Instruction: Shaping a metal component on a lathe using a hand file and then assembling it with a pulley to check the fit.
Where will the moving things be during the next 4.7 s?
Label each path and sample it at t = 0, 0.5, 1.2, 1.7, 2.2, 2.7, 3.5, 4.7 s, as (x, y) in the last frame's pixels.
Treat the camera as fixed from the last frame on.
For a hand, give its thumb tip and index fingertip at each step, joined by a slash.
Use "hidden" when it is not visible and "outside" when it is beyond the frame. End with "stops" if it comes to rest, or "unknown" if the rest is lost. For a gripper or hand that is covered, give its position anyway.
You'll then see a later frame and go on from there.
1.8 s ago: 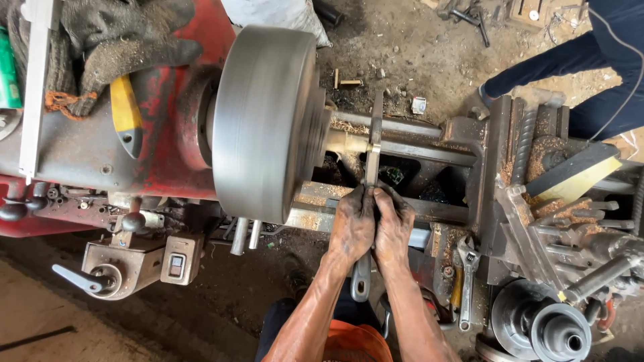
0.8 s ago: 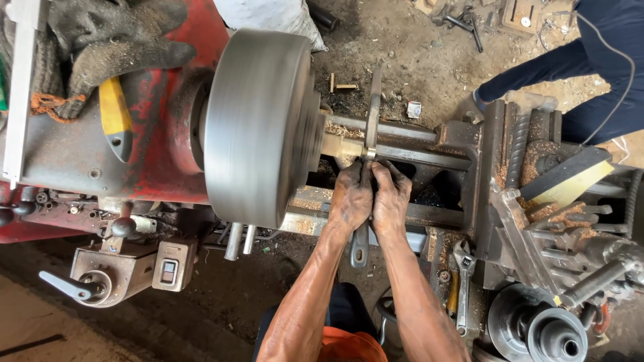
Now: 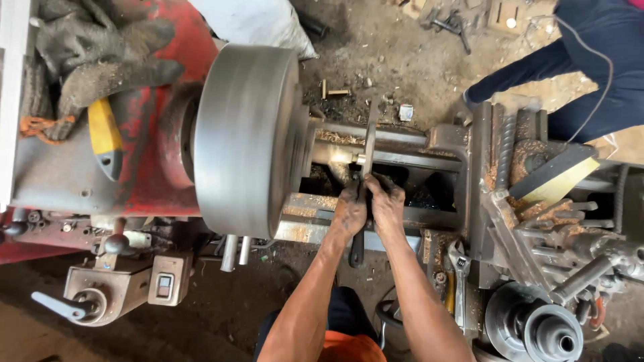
yellow sandpaper strip: hidden (361, 177) (309, 229) (290, 223) (285, 239) (290, 237) (303, 210) (320, 218)
blue-grey switch lever: (58, 306) (58, 306) (58, 306) (58, 306) (47, 299) (81, 272) (73, 294) (73, 294)
left hand: (365, 181)/(372, 194) (350, 205)/(350, 201) (307, 249)/(309, 250) (289, 237)/(294, 236) (27, 312)/(10, 329) (90, 294)/(78, 289) (49, 338)/(34, 332) (254, 127)/(243, 72)
right hand: (364, 168)/(368, 175) (374, 198)/(371, 193) (321, 220)/(318, 206) (287, 232)/(297, 225) (286, 229)/(292, 223) (291, 237)/(292, 233) (326, 219)/(306, 206) (362, 144)/(355, 142)

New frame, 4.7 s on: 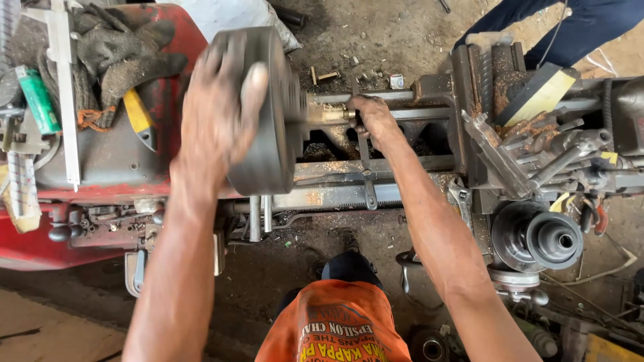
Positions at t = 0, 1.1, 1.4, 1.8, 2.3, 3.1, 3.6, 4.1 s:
steel pulley assembly: (538, 237) (538, 237) (538, 237) (538, 237) (538, 237) (553, 242) (437, 188) (385, 118)
large round lathe chuck: (257, 111) (254, 112) (254, 113) (254, 110) (254, 119) (263, 124) (258, 115) (281, 104)
left hand: (261, 74)/(244, 39) outside/(236, 49) outside/(241, 54) outside/(247, 43) (269, 0)/(242, 37) (294, 29)/(238, 46) (278, 53)/(223, 33) (279, 53)/(229, 29)
right hand: (354, 103)/(348, 104) (364, 105)/(362, 108) (365, 98)/(360, 105) (365, 102)/(366, 103) (369, 111)/(368, 112) (532, 256)/(567, 246) (475, 197)/(469, 195) (405, 106)/(390, 100)

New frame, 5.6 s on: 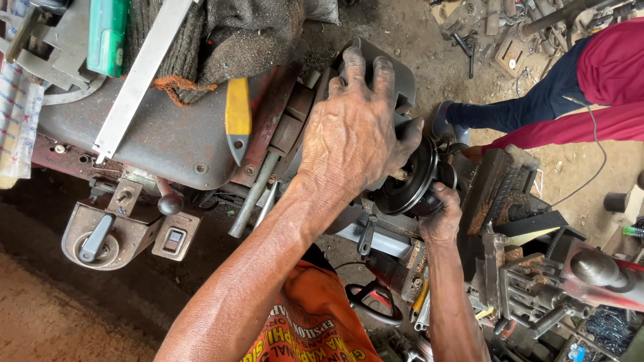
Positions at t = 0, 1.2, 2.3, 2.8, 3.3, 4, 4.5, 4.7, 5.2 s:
steel pulley assembly: (413, 179) (410, 178) (410, 174) (412, 177) (400, 268) outside (472, 339) (481, 340) (481, 340)
large round lathe chuck: (362, 126) (359, 126) (361, 125) (355, 133) (322, 137) stops
left hand: (426, 123)/(379, 62) (423, 125)/(378, 60) (424, 122)/(379, 60) (424, 121)/(379, 60) (445, 220)/(438, 200) (481, 342)/(458, 347) (491, 323)/(471, 328) (470, 319)/(457, 319) (416, 199)/(408, 189)
right hand: (436, 190)/(438, 183) (435, 192)/(434, 182) (427, 189)/(446, 170) (439, 183)/(437, 176) (437, 296)/(426, 279) outside outside/(519, 342) outside (433, 208)/(416, 192)

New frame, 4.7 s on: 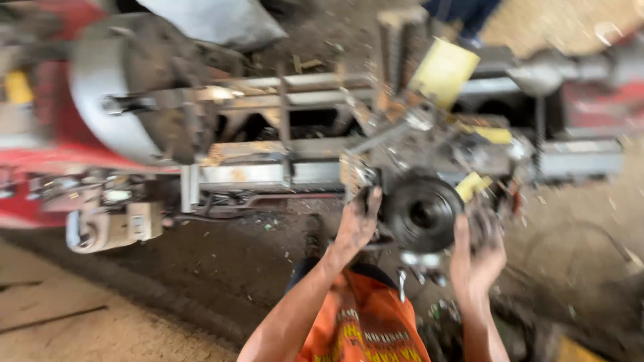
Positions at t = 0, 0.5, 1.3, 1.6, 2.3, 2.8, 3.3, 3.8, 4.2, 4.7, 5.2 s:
steel pulley assembly: (424, 213) (426, 213) (426, 213) (426, 213) (426, 213) (426, 213) (426, 213) (426, 213) (426, 213) (444, 217) (485, 221)
small brass bushing: hidden (231, 92) (238, 91) (232, 93) (221, 85) (220, 81) (243, 87) hidden hidden hidden (490, 255)
left hand: (365, 186)/(368, 197) (233, 99)/(234, 97) (246, 101)/(249, 114) (232, 100)/(240, 101) (245, 106)/(249, 113) (241, 103)/(247, 113) (243, 104)/(249, 117) (306, 197)/(307, 192) (412, 254)/(410, 250) (446, 222)/(448, 222) (495, 260)/(512, 238)
right hand: (455, 217)/(458, 214) (225, 93)/(248, 97) (233, 81)/(246, 102) (228, 84)/(240, 102) (217, 71)/(229, 93) (212, 65)/(228, 88) (242, 76)/(248, 98) (318, 186)/(313, 208) (422, 242)/(400, 259) (472, 246)/(480, 245) (477, 261)/(477, 245)

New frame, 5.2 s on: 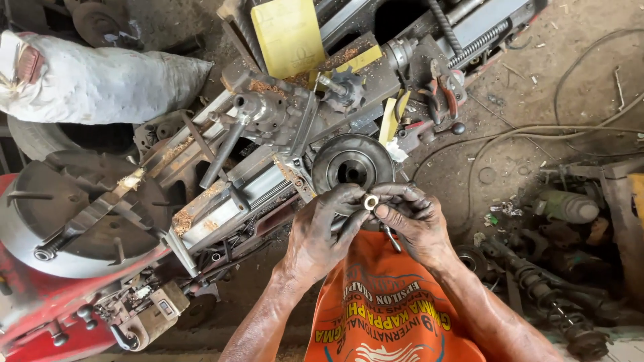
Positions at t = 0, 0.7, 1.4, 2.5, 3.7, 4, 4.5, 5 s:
left hand: (364, 210)/(355, 186) (362, 206)/(358, 200) (349, 180)/(352, 177) (351, 180)/(347, 185) (349, 184)/(344, 186) (354, 187)/(351, 190) (347, 183)/(349, 186) (361, 188)/(357, 180)
right hand: (377, 209)/(374, 191) (369, 207)/(367, 192) (382, 189)/(388, 185) (382, 190)/(387, 194) stops

